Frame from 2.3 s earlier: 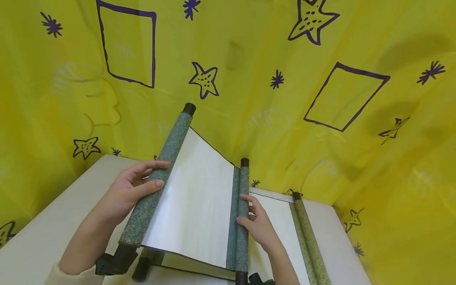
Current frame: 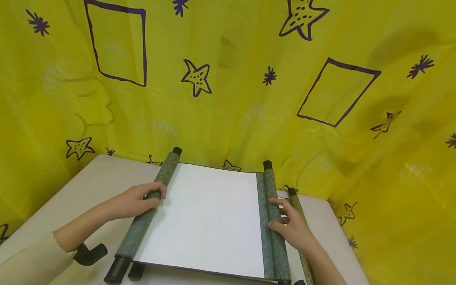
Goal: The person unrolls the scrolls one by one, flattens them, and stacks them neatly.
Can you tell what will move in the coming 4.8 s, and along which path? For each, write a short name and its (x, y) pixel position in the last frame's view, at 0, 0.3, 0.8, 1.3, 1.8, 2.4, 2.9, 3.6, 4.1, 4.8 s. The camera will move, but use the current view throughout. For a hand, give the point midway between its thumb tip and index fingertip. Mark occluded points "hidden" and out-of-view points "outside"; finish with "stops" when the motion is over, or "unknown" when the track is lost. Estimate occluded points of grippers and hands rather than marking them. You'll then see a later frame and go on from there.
left hand: (164, 200) (164, 201) (161, 201) (157, 199) (152, 199) (150, 197) (147, 197) (141, 198) (140, 198) (139, 195)
right hand: (272, 212) (274, 211) (276, 213) (278, 213) (279, 214) (282, 216) (284, 217) (289, 221) stops

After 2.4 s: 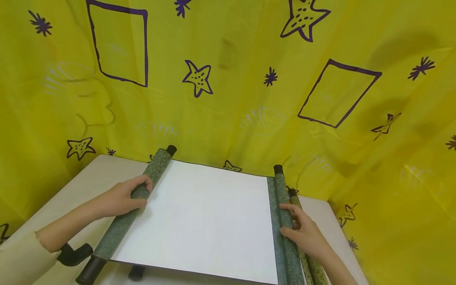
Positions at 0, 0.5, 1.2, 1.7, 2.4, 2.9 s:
left hand: (151, 198) (148, 197) (142, 199) (141, 198) (139, 195) (142, 199)
right hand: (282, 217) (285, 218) (290, 221) (292, 222) (291, 224) (282, 225)

